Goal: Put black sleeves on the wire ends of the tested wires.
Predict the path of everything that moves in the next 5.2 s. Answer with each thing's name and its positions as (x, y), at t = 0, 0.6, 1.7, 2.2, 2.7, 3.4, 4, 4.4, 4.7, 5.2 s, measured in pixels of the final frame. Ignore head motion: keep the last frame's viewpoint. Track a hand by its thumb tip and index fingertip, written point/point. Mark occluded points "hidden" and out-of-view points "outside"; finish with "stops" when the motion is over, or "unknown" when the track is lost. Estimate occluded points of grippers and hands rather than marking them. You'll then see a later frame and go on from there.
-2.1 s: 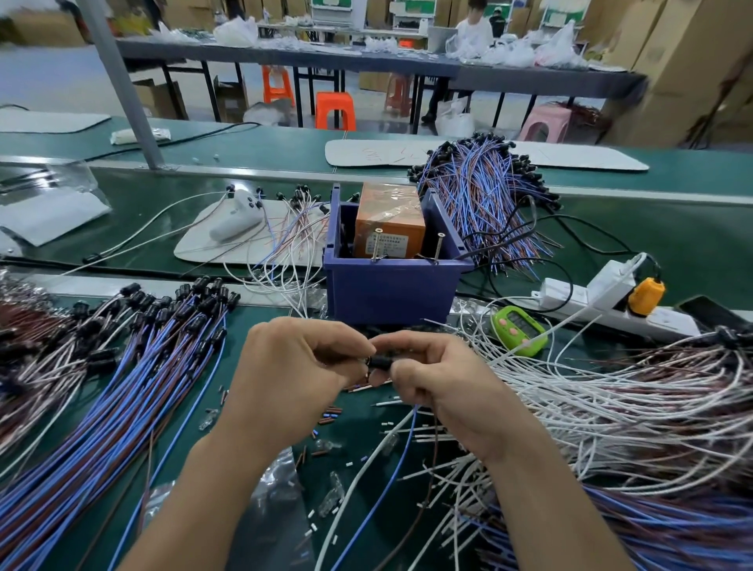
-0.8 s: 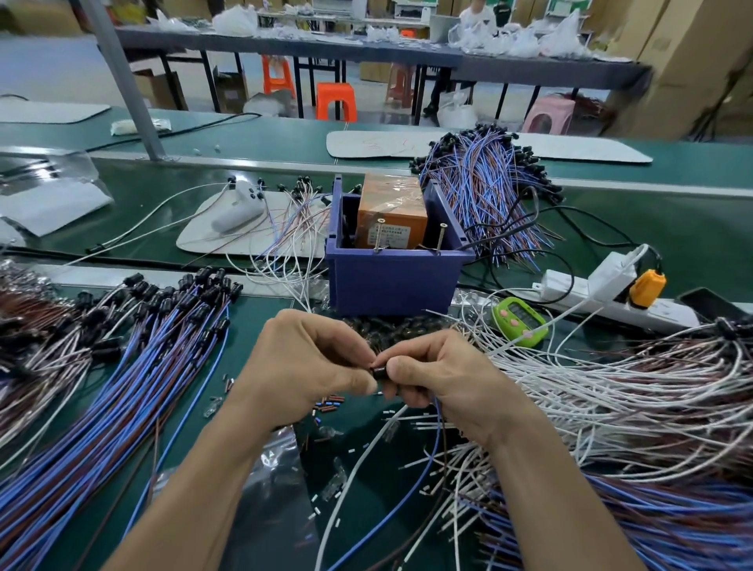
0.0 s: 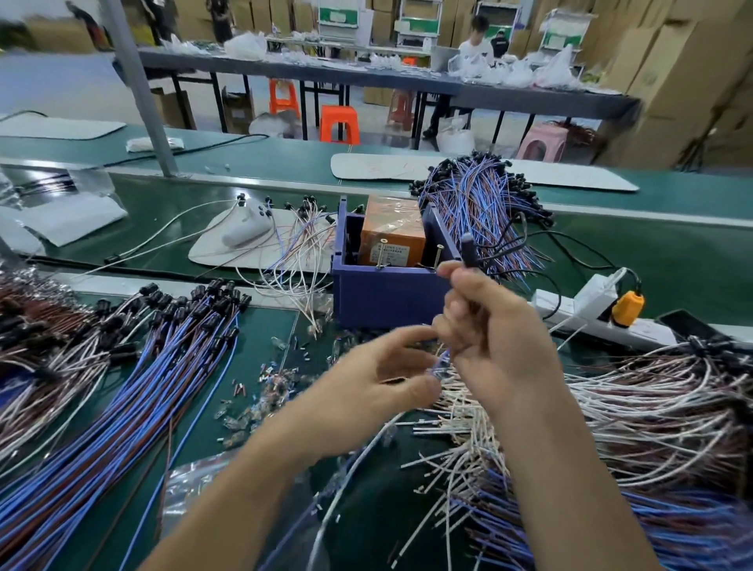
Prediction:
blue and brown wire pair with black socket: (439, 365) (410, 401) (397, 375) (428, 354) (422, 360) (423, 360) (439, 372) (471, 387) (549, 436) outside
left hand: (445, 388)/(444, 341) (391, 379)/(388, 373) (386, 343)/(394, 342) (361, 285)/(367, 291) (373, 291)/(383, 299) (376, 297)/(383, 297) (365, 288)/(372, 298) (472, 352)/(469, 356) (558, 390)/(569, 393) (608, 460)/(610, 481)
right hand: (446, 278)/(446, 282) (418, 349)/(412, 361) (411, 333)/(411, 336) (454, 291)/(454, 307) (441, 298)/(446, 308) (444, 297)/(453, 305) (455, 310)/(458, 319) (478, 334)/(478, 343) (554, 355)/(557, 370) outside

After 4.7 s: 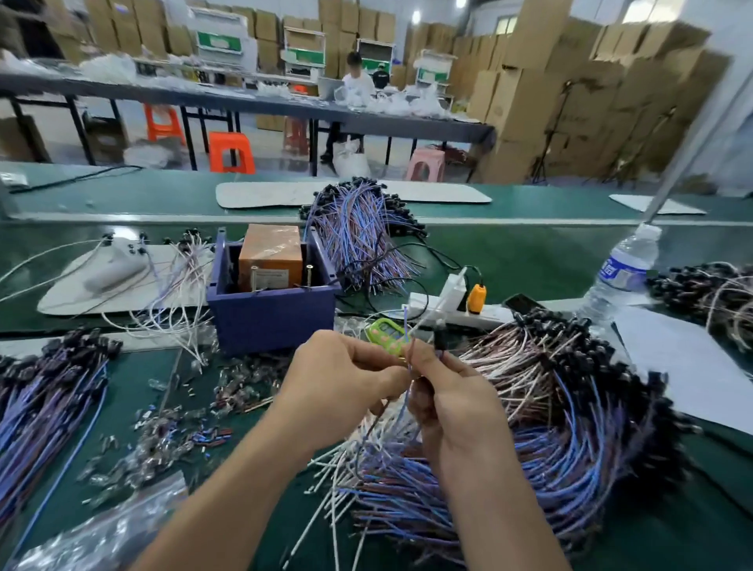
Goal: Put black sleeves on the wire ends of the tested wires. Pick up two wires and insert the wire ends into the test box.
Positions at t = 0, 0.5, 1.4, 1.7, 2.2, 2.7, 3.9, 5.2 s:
blue and brown wire pair with black socket: (402, 412) (556, 469) hidden hidden hidden hidden hidden hidden
blue and brown wire pair with black socket: hidden hidden hidden hidden hidden hidden (260, 392) (264, 468)
left hand: (405, 373)/(411, 373) (458, 422)/(458, 438) (406, 400)/(392, 420) (284, 398)/(292, 352) (39, 420)/(26, 392) (32, 421)/(20, 394) (181, 380)/(180, 373) (115, 355)/(122, 349)
right hand: (405, 346)/(403, 357) (634, 408)/(621, 426) (550, 410)/(541, 392) (327, 416)/(304, 410) (127, 399)/(115, 403) (98, 408)/(106, 378) (303, 351)/(292, 344) (229, 389)/(219, 386)

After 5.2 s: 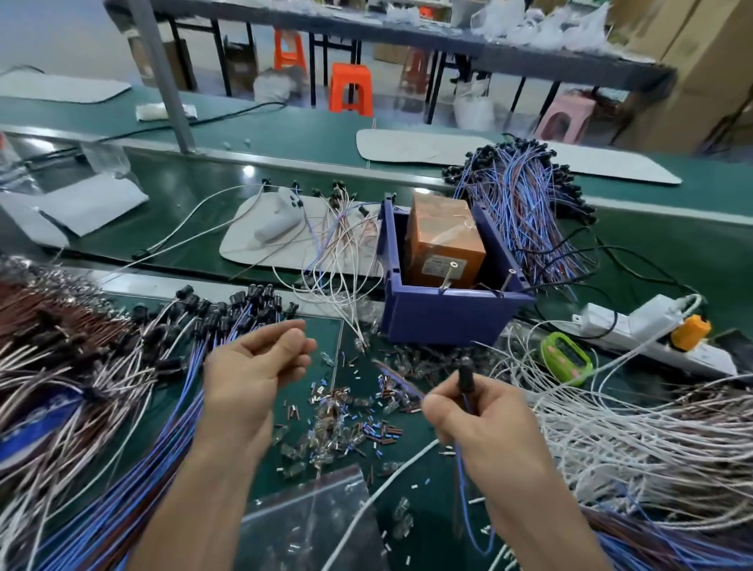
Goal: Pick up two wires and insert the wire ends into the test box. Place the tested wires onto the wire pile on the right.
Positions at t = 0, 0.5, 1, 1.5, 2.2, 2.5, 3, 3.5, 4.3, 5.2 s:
blue and brown wire pair with black socket: (468, 518) (461, 515) (462, 517) (452, 501) (458, 469) (465, 468) (460, 469) (461, 459) (467, 470) (586, 567)
left hand: (306, 336)/(309, 328) (378, 361)/(384, 359) (461, 386)/(470, 378) (458, 366)/(472, 378) (422, 316)/(438, 326) (440, 319)/(453, 330) (438, 326)/(451, 337) (426, 322)/(439, 330) (434, 327)/(452, 338) (534, 417)/(549, 424)
right hand: (416, 402)/(418, 405) (407, 411)/(412, 418) (453, 381)/(449, 389) (462, 401)/(465, 405) (516, 374)/(515, 387) (524, 375)/(512, 382) (526, 368)/(518, 377) (527, 360)/(531, 376) (532, 371)/(529, 379) (746, 493)/(705, 469)

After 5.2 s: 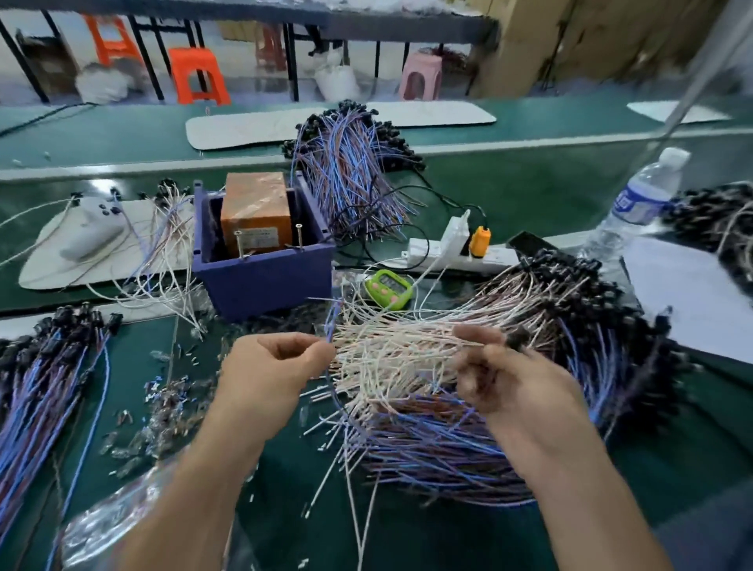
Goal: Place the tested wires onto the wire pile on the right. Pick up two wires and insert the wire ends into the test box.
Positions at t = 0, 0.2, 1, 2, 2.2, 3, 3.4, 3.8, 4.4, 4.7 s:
blue and brown wire pair with black socket: (376, 441) (456, 447) (532, 412) hidden hidden hidden hidden hidden hidden hidden
bundle of blue and brown wires: (38, 406) (38, 406) (38, 406) (38, 406) (38, 406) outside outside outside stops
left hand: (332, 343)/(335, 344) (387, 398)/(387, 400) (447, 394)/(434, 419) (131, 373)/(135, 381) (93, 409)/(98, 390) (66, 408)/(23, 374) outside outside outside outside
right hand: (479, 346)/(451, 339) (561, 350)/(526, 363) (601, 334)/(610, 363) (171, 371)/(184, 391) (142, 367)/(141, 372) (84, 361)/(98, 315) (26, 385)/outside outside (20, 412)/outside (5, 419)/outside

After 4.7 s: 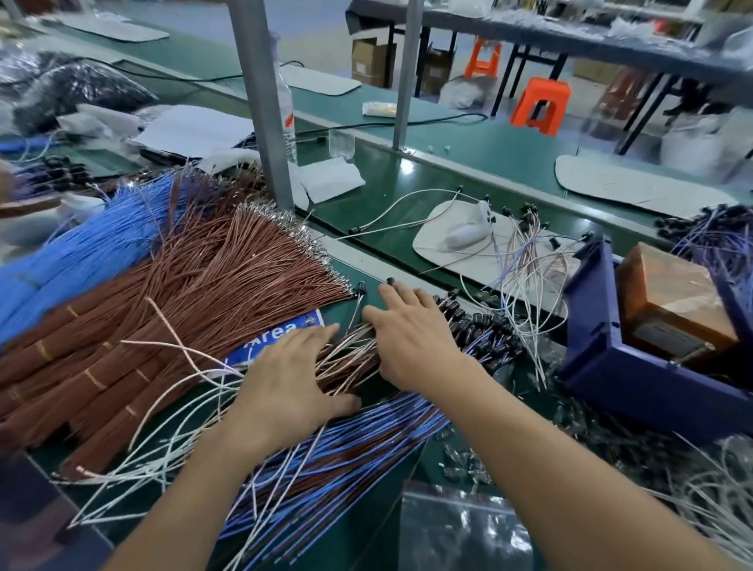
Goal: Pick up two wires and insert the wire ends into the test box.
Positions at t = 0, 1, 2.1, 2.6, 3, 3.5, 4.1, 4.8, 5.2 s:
white and brown wire pair with black socket: hidden hidden (523, 331) (623, 466) outside (620, 564) outside outside outside
bundle of white and brown wires: (318, 371) (320, 358) (294, 366) (335, 321) stops
left hand: (362, 394)/(336, 318) (347, 358)/(345, 341) (428, 337)/(431, 328) (483, 348)/(503, 375) (569, 417)/(574, 480) (614, 461)/(644, 483) (612, 458)/(564, 484) (642, 492)/(620, 507) (595, 439)/(601, 472)
right hand: (383, 349)/(367, 316) (399, 299)/(383, 300) (585, 304)/(570, 332) outside/(708, 549) outside outside (752, 519)/outside (645, 514)/(646, 511) (654, 496)/(663, 502)

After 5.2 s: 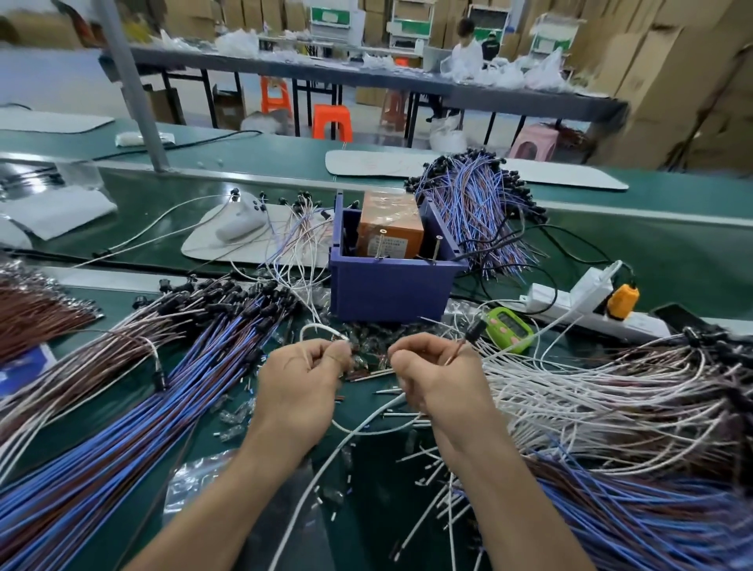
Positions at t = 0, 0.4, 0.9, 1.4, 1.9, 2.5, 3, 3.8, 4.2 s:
white and brown wire pair with black socket: (382, 431) (393, 404) (392, 422) (395, 405) (371, 434) (385, 384) (393, 397) (397, 366) (395, 371)
left hand: (343, 339)/(352, 362) (352, 390)/(361, 385) (363, 358)/(363, 388) (375, 350)/(375, 361) (322, 332)/(337, 327) (328, 264)/(335, 273) (343, 272)/(350, 276) stops
right hand: (390, 360)/(385, 358) (343, 373)/(342, 346) (442, 316)/(421, 318) (442, 321)/(417, 323) (422, 339)/(416, 314) (400, 321)/(406, 316) (415, 323)/(418, 317) (454, 297)/(456, 294) (446, 278)/(445, 284)

